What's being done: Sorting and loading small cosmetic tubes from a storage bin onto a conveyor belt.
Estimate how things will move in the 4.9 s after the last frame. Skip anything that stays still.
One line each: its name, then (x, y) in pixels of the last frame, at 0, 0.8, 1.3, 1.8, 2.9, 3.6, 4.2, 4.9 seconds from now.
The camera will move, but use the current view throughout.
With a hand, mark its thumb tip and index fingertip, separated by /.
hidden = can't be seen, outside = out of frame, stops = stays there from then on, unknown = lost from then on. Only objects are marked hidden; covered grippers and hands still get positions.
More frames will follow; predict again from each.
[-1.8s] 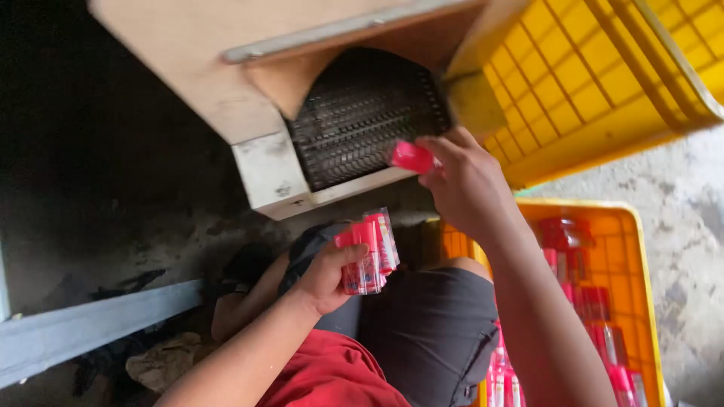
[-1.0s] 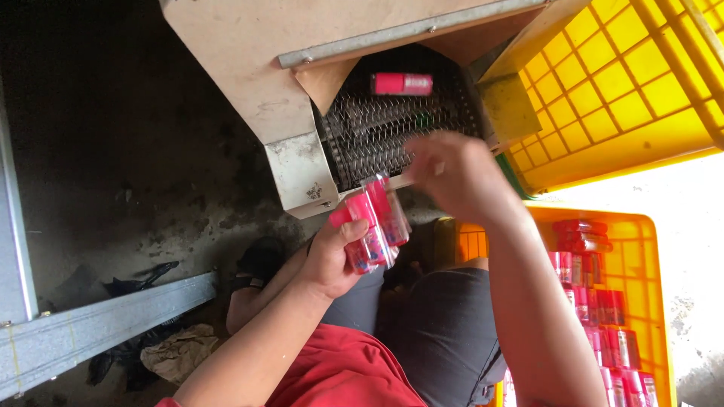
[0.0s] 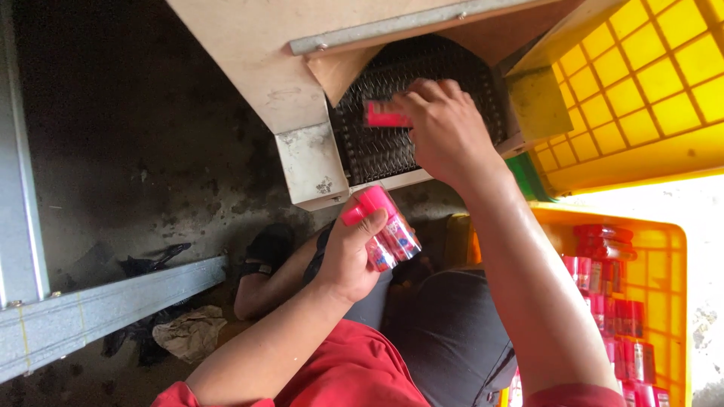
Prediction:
pink cosmetic tube: (389, 114) (400, 44) hidden hidden hidden hidden hidden hidden
pink cosmetic tube: hidden (447, 123) (442, 98) (442, 98) hidden hidden hidden hidden
pink cosmetic tube: hidden hidden (411, 220) (430, 179) (404, 76) hidden hidden hidden
pink cosmetic tube: hidden hidden (382, 228) (387, 230) (412, 195) (422, 83) (422, 83) hidden
left hand: (381, 211)/(381, 195) (395, 211)/(384, 188) (397, 217)/(383, 195) (398, 211)/(378, 181) (409, 212)/(379, 183) (439, 240)/(436, 210) (455, 250)/(456, 226) (544, 272)/(549, 257)
right hand: (414, 139)/(400, 106) (467, 143)/(458, 118) (451, 162)/(451, 135) (444, 199)/(441, 171) (413, 216)/(419, 188) (570, 235)/(572, 220) (515, 270)/(562, 270) (525, 275)/(551, 245)

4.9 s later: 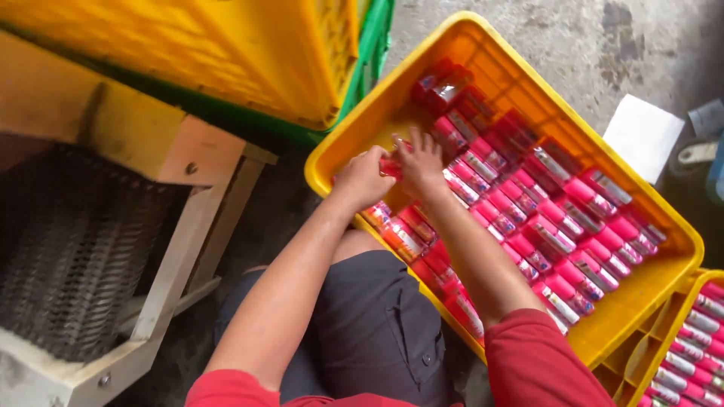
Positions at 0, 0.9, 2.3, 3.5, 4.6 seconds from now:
bunch of pink tubes: (391, 165) (413, 152) (384, 141) (133, 341) (96, 353)
pink cosmetic tube: hidden hidden hidden (4, 252) outside
left hand: (390, 180)/(385, 160) (379, 173)/(374, 163) (396, 149)/(393, 149) (61, 390)/(88, 333) (12, 405)/(33, 352)
right hand: (410, 179)/(396, 137) (420, 166)/(428, 145) (368, 165)/(395, 106) (39, 243)/(0, 236) outside

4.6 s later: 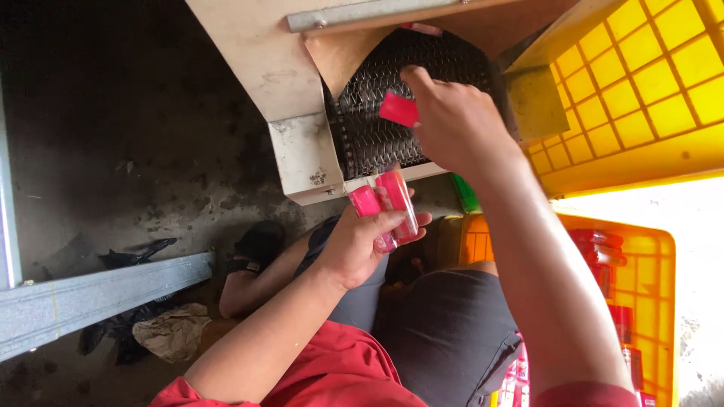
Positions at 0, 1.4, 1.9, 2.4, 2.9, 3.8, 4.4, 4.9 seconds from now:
pink cosmetic tube: hidden (410, 103) (417, 54) hidden hidden hidden hidden hidden
pink cosmetic tube: hidden (385, 195) (409, 191) (391, 130) (440, 95) hidden hidden hidden
left hand: (397, 215)/(407, 188) (388, 204)/(392, 182) (423, 203)/(418, 190) (417, 210)/(405, 186) (500, 251)/(501, 228) (585, 273)/(562, 266) (585, 263)/(578, 268) (593, 269)/(592, 274)
right hand: (425, 122)/(413, 76) (440, 114)/(430, 99) (410, 237)/(422, 177) (402, 148)/(404, 131) (543, 214)/(550, 197) (602, 276)/(614, 276) (582, 281)/(592, 276) (590, 283)/(598, 289)

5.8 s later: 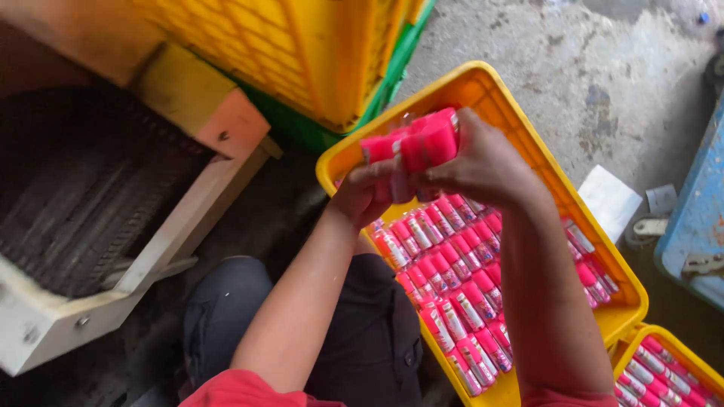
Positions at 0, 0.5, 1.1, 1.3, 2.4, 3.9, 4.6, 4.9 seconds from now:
bunch of pink tubes: (409, 153) (216, 268) (175, 283) (165, 281) (200, 291) (185, 292) (177, 297) (169, 297)
pink cosmetic tube: hidden hidden (190, 228) (178, 234) (45, 168) hidden hidden hidden
pink cosmetic tube: hidden hidden hidden hidden hidden (91, 251) (1, 162) (1, 162)
left hand: (397, 158)/(396, 177) (190, 288)/(216, 246) (138, 312)/(175, 260) (136, 308)/(167, 261) (169, 314)/(196, 277) (148, 317)/(195, 265) (144, 322)/(190, 271) (142, 317)/(194, 261)
right hand: (421, 180)/(430, 142) (218, 300)/(252, 233) (176, 298)/(198, 224) (186, 284)/(194, 234) (78, 183)/(37, 158) (138, 260)/(105, 223) (142, 239)/(104, 202) (182, 293)/(156, 245)

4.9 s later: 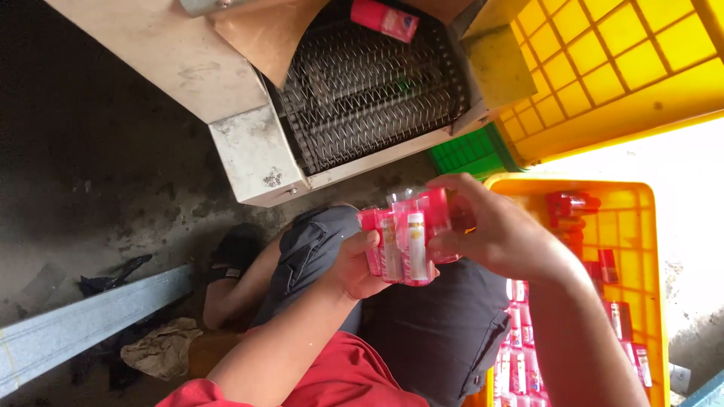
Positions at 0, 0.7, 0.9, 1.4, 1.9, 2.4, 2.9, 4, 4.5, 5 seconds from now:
bunch of pink tubes: (405, 237) (389, 245) (382, 241) (387, 221) (371, 223) (373, 210) (381, 221) (375, 206) (370, 203) hidden
pink cosmetic tube: (439, 224) (429, 92) (397, 72) (404, 53) (404, 53) hidden hidden hidden hidden hidden
pink cosmetic tube: hidden hidden hidden hidden (358, 111) (357, 75) (357, 75) hidden hidden hidden
pink cosmetic tube: hidden hidden hidden hidden hidden hidden (421, 161) (396, 19) hidden hidden
pink cosmetic tube: hidden hidden hidden hidden hidden hidden hidden (403, 146) (363, 87) (346, 32)
left hand: (375, 238)/(424, 218) (361, 243)/(412, 212) (354, 240)/(405, 214) (378, 227)/(404, 205) (356, 219)/(378, 196) (369, 211)/(398, 188) (381, 214)/(394, 194) (380, 204)/(385, 172) (372, 204)/(375, 185) (375, 195)/(375, 170)
right hand: (439, 248)/(428, 192) (435, 114)/(425, 72) (427, 80)/(392, 27) (409, 255)/(431, 179) (391, 121)/(382, 111) (396, 206)/(398, 169) (434, 166)/(436, 155) (422, 165)/(420, 152) (389, 105)/(374, 66) (405, 184)/(395, 153)

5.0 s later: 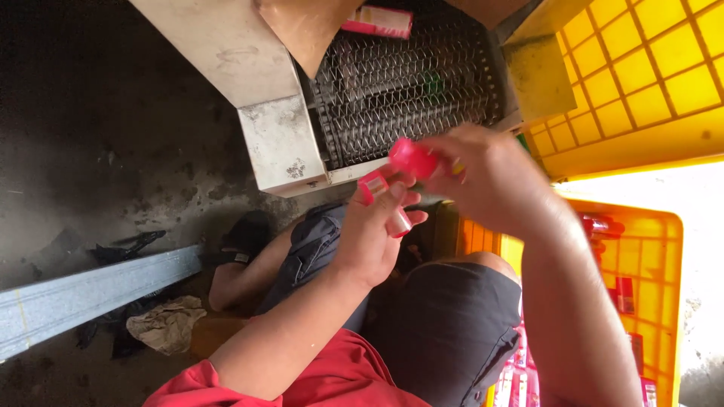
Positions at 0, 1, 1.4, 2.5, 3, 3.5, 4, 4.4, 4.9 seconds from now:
pink cosmetic tube: (417, 161) (430, 25) hidden hidden hidden hidden hidden hidden hidden
pink cosmetic tube: (385, 205) (406, 188) (410, 176) hidden hidden hidden hidden hidden hidden
bunch of pink tubes: hidden hidden hidden (618, 230) (604, 233) (585, 246) (629, 250) (594, 232) (458, 229)
left hand: (397, 191)/(397, 165) (406, 197)/(382, 168) (402, 201)/(375, 174) (624, 260)/(627, 241) (603, 237)/(590, 228) (586, 240)/(573, 241) (649, 255)/(624, 251) (607, 226)/(600, 222) (450, 223)/(465, 217)
right hand: (429, 180)/(420, 147) (416, 226)/(417, 177) (427, 182)/(422, 160) (610, 252)/(609, 251) (594, 250)/(581, 245) (598, 250)/(591, 242) (632, 252)/(626, 250) (598, 255)/(637, 218) (470, 248)/(482, 197)

